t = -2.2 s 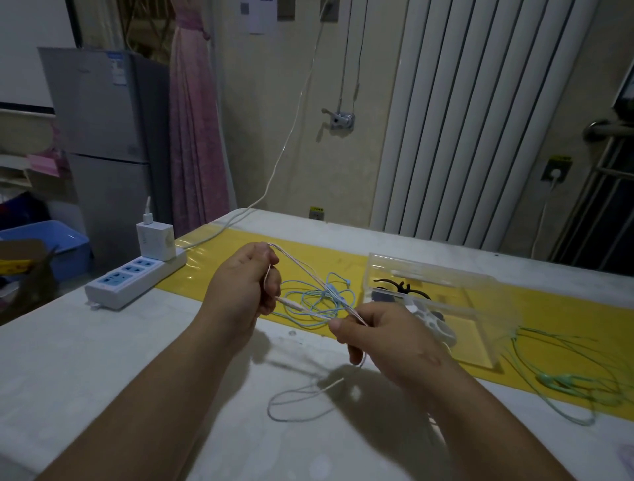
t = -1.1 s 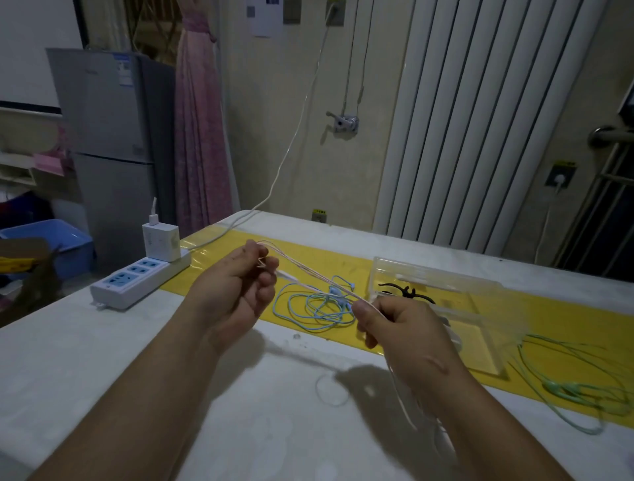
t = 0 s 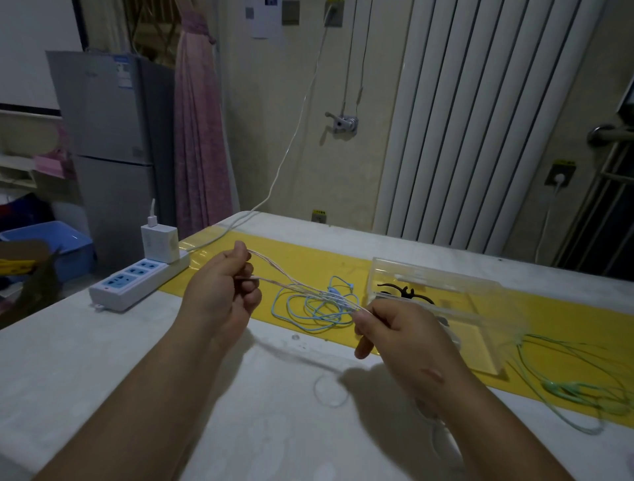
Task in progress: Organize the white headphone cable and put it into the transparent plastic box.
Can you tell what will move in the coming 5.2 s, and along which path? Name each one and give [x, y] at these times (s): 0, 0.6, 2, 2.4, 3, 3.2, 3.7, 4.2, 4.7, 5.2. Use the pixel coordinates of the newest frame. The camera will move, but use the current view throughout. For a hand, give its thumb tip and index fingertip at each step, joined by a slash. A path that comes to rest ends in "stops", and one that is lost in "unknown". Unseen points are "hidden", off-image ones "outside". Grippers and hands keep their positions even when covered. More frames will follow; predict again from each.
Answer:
white headphone cable: [305, 289] [304, 289] [327, 349] [340, 321] [351, 302] [352, 310] [344, 309] [316, 316] [319, 312] [358, 292]
left hand: [245, 242]/[246, 257] [244, 258]/[242, 271] [331, 294]/[309, 324] [339, 311]/[320, 326] [324, 290]/[319, 284] [331, 296]/[323, 294] [322, 297]/[322, 290] [302, 286]/[307, 284] [300, 285]/[305, 282] [317, 331]/[360, 295]
right hand: [357, 306]/[361, 335] [368, 292]/[378, 331] [337, 303]/[339, 283] [356, 305]/[351, 313] [391, 272]/[398, 312] [382, 277]/[385, 318] [379, 294]/[358, 300] [329, 330]/[319, 359] [330, 326]/[334, 354] [360, 303]/[356, 330]

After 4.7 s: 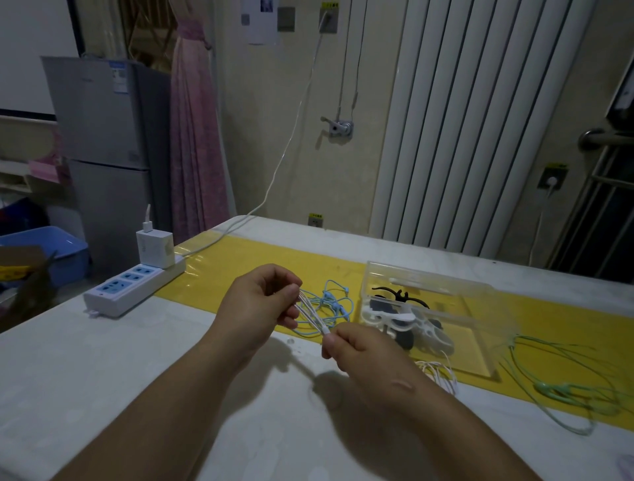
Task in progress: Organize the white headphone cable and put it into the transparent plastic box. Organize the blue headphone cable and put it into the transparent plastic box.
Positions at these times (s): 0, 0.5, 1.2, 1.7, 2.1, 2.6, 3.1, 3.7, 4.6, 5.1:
white headphone cable: [313, 315] [352, 296] [379, 378] [426, 393] [426, 409] [436, 409] [447, 414] [444, 407] [405, 407] [383, 408]
blue headphone cable: [327, 306] [327, 306] [327, 306] [327, 306] [327, 306] [327, 306] [327, 306] [345, 309] [302, 325] [316, 304]
left hand: [294, 289]/[299, 286] [311, 334]/[353, 299] [357, 354]/[366, 349] [397, 361]/[401, 348] [405, 365]/[387, 331] [398, 367]/[397, 355] [406, 372]/[400, 360] [330, 331]/[328, 314] [303, 310]/[293, 309] [307, 281]/[307, 261]
right hand: [324, 330]/[327, 357] [354, 306]/[349, 333] [366, 364]/[366, 331] [409, 376]/[401, 376] [412, 387]/[407, 397] [412, 347]/[406, 353] [425, 330]/[423, 337] [398, 326]/[392, 333] [324, 320]/[321, 321] [360, 291]/[358, 293]

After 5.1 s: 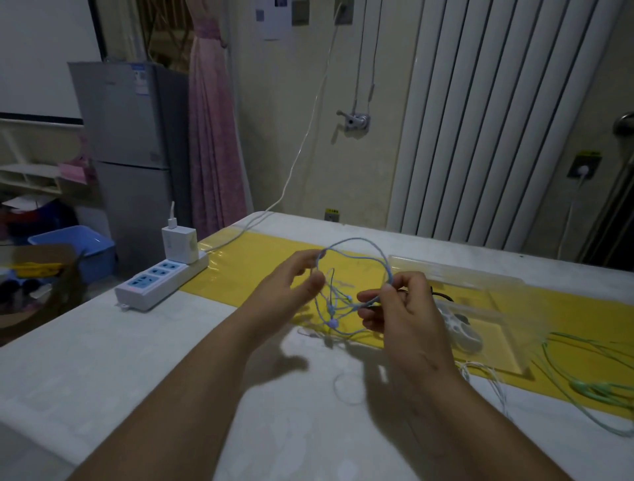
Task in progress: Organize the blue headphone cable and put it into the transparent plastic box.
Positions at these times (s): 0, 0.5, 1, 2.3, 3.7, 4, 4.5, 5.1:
blue headphone cable: [345, 298] [341, 309] [324, 319] [332, 322] [349, 321] [345, 322] [344, 310] [343, 303]
left hand: [331, 275]/[329, 255] [301, 265]/[306, 270] [285, 255]/[290, 261] [261, 263]/[266, 264] [314, 277]/[324, 287] [320, 279]/[328, 283] [297, 242]/[307, 257] [228, 236]/[248, 247]
right hand: [385, 285]/[383, 287] [397, 278]/[396, 282] [357, 309]/[368, 285] [440, 253]/[425, 263] [394, 264]/[385, 298] [387, 266]/[379, 305] [350, 294]/[341, 311] [381, 263]/[380, 292]

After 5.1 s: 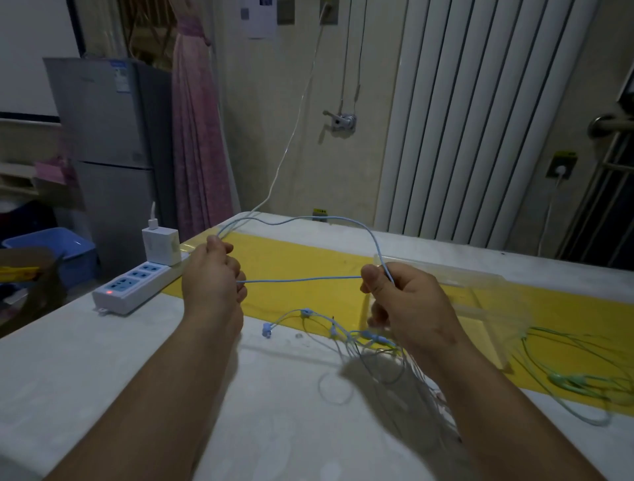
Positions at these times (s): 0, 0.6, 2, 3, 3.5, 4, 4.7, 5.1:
blue headphone cable: [327, 303] [325, 325] [318, 299] [332, 325] [329, 325] [333, 320] [325, 318] [324, 317]
left hand: [210, 237]/[231, 248] [312, 255]/[325, 247] [239, 227]/[249, 249] [307, 285]/[323, 261] [347, 299]/[330, 278] [323, 272]/[319, 279] [258, 227]/[266, 254] [259, 244]/[249, 248]
right hand: [364, 262]/[363, 291] [351, 278]/[337, 294] [384, 272]/[369, 273] [356, 288]/[355, 290] [359, 281]/[358, 283] [362, 285]/[364, 290] [376, 296]/[384, 308] [378, 267]/[399, 289]

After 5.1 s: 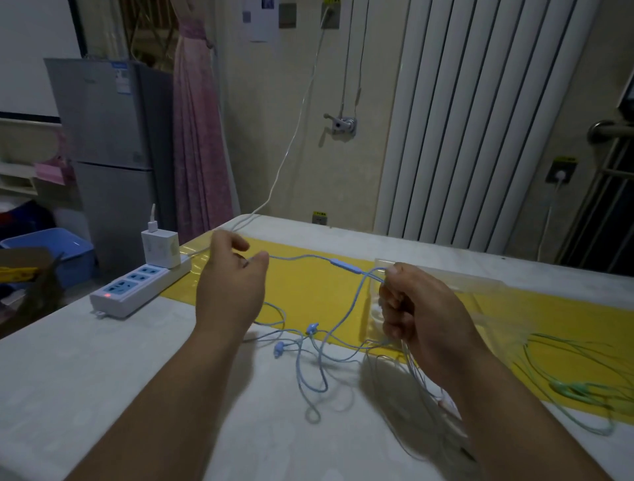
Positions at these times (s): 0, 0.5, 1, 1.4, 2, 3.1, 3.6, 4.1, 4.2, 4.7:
blue headphone cable: [325, 322] [327, 332] [323, 312] [323, 317] [338, 341] [334, 273] [334, 263] [358, 276] [357, 272] [342, 238]
left hand: [260, 248]/[250, 252] [333, 297]/[342, 285] [253, 230]/[264, 255] [303, 284]/[305, 297] [352, 335]/[357, 310] [307, 279]/[295, 297] [305, 302]/[305, 313] [305, 297]/[307, 304] [303, 290]/[299, 306] [302, 285]/[310, 283]
right hand: [380, 273]/[402, 295] [368, 283]/[387, 305] [379, 267]/[393, 292] [392, 261]/[391, 282] [367, 269]/[360, 291] [412, 253]/[401, 278] [391, 257]/[391, 286] [449, 244]/[433, 268] [449, 243]/[432, 267] [408, 258]/[397, 268]

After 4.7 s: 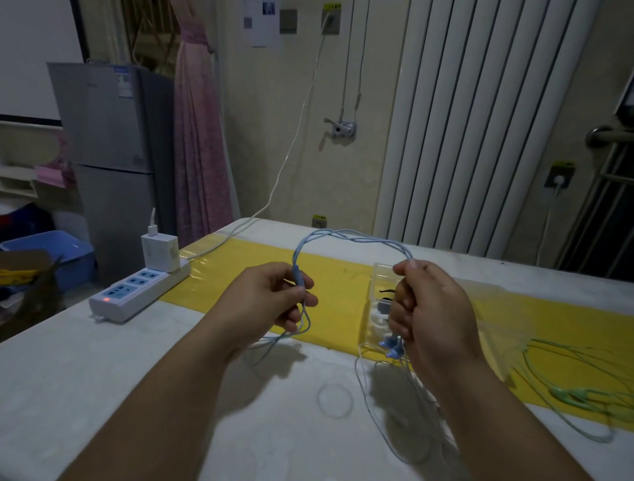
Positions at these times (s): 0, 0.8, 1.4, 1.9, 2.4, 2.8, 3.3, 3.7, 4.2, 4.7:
blue headphone cable: [342, 243] [324, 284] [318, 297] [310, 285] [320, 269] [314, 283] [314, 279] [314, 278] [305, 289] [296, 302]
left hand: [302, 290]/[310, 288] [321, 290]/[320, 277] [272, 245]/[277, 253] [234, 234]/[254, 242] [240, 233]/[255, 246] [250, 253]/[249, 265] [247, 251]/[247, 259] [225, 238]/[246, 253] [214, 241]/[234, 249] [206, 244]/[225, 250]
right hand: [408, 264]/[397, 274] [337, 301]/[341, 301] [338, 319]/[339, 334] [342, 315]/[349, 330] [367, 285]/[356, 295] [362, 305]/[358, 317] [364, 287]/[378, 312] [362, 290]/[368, 317] [343, 315]/[358, 348] [349, 335]/[353, 364]

